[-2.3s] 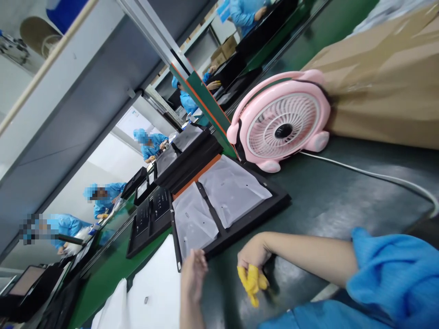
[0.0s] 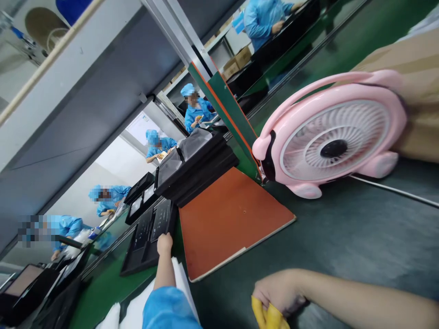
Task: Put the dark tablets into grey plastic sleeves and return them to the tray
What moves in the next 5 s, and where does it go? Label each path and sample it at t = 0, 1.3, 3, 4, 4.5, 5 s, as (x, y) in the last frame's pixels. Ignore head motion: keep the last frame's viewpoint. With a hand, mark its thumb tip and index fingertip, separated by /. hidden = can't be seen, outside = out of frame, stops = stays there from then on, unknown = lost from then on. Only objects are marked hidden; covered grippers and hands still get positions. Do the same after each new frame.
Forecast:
dark tablet: hidden (231, 215) (233, 211) (235, 203) (238, 202) (283, 313)
grey plastic sleeve: (141, 308) (141, 308) outside outside outside outside
right hand: outside (261, 212)/(260, 199) (254, 317)/(257, 313) (208, 188)/(212, 182) (200, 174)/(216, 170) (324, 326)/(315, 285)

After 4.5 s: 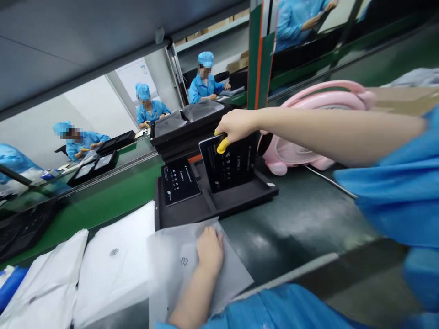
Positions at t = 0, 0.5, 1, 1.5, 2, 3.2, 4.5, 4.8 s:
dark tablet: (230, 162) (255, 214) (234, 236) (216, 234) (202, 245) (214, 178) (230, 175) (230, 175)
grey plastic sleeve: (195, 270) (187, 280) (182, 275) (159, 272) (197, 245) (214, 178) (230, 175) (230, 175)
left hand: (217, 235)/(215, 236) (186, 238)/(186, 251) (169, 239)/(170, 246) (209, 228)/(210, 241) (245, 231)/(247, 239) (194, 180)/(193, 179) (146, 227)/(147, 229) (140, 230)/(145, 231)
right hand: (210, 128)/(221, 132) (290, 209)/(282, 200) (259, 240)/(256, 231) (237, 230)/(234, 224) (222, 229)/(224, 235) unknown

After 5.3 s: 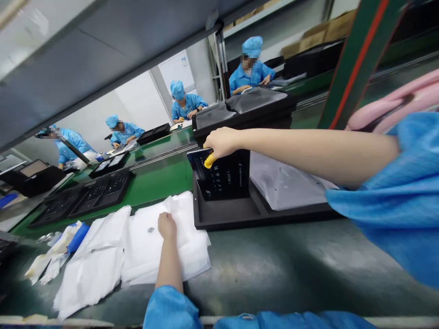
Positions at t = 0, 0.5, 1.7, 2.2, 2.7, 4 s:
dark tablet: (221, 173) (341, 196) hidden (319, 260) (342, 298) (273, 193)
grey plastic sleeve: (163, 238) (207, 282) (248, 300) (239, 232) (288, 271) (258, 192)
left hand: (169, 214)/(172, 217) (225, 235)/(225, 240) (208, 244)/(208, 257) (257, 267)/(255, 285) (293, 251)/(288, 262) unknown
right hand: (208, 162)/(211, 151) (393, 178)/(372, 167) (312, 274)/(302, 265) (290, 228)/(281, 227) (261, 234)/(257, 239) (282, 227)/(278, 231)

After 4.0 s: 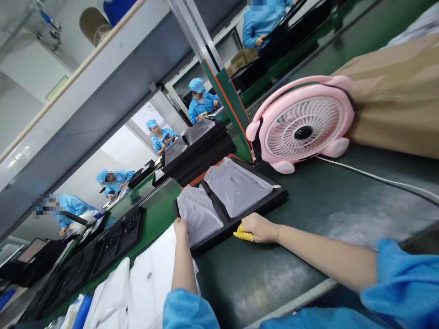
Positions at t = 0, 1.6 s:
right hand: (236, 234)/(242, 238) (230, 229)/(250, 243)

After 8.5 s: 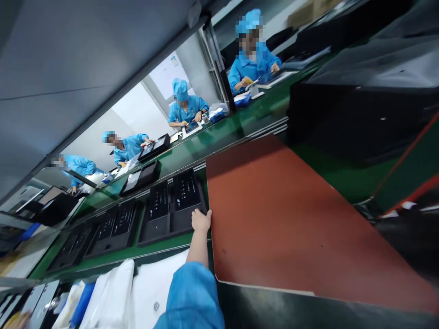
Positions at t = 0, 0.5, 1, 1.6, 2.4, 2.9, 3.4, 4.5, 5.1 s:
black two-slot tray: (171, 209) (182, 216) (222, 233) (219, 228) (265, 225) (272, 241) stops
dark tablet: (185, 190) (196, 199) (245, 212) (240, 208) (282, 208) (289, 213) (289, 213) (291, 186) (340, 219)
grey plastic sleeve: (154, 297) (154, 297) (154, 297) (154, 297) (154, 297) (154, 297) (154, 297) (171, 322) (170, 313)
left hand: (210, 209)/(202, 207) (211, 222)/(210, 226) (302, 274)/(292, 255) (204, 328)/(188, 311) (199, 322)/(186, 304) (191, 303)/(181, 291) (190, 295)/(187, 295) (187, 288)/(184, 290) (175, 307)/(180, 320)

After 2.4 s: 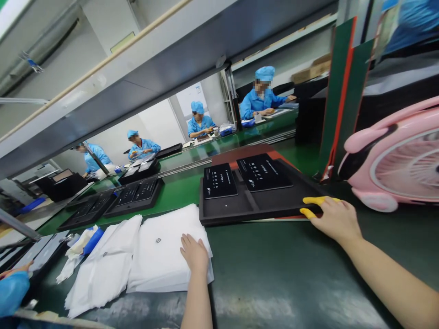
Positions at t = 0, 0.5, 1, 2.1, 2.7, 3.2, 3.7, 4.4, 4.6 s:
dark tablet: (263, 172) (266, 170) (266, 170) (274, 170) (286, 156) (304, 211) (307, 227) (265, 245) (240, 245)
grey plastic sleeve: (167, 249) (167, 249) (167, 249) (167, 263) (171, 246) (223, 274) (223, 263) (221, 246) (219, 246)
left hand: (196, 242)/(187, 236) (192, 230)/(185, 226) (191, 228)/(188, 231) (188, 228)/(185, 230) (183, 221)/(187, 225) (267, 260)/(255, 252) unknown
right hand: (304, 208)/(306, 202) (230, 255)/(225, 251) (238, 216)/(234, 214) (249, 140)/(263, 144) (288, 136)/(300, 139) (348, 218)/(354, 214) (359, 241)/(360, 235) (294, 240)/(291, 241) (270, 232)/(268, 240)

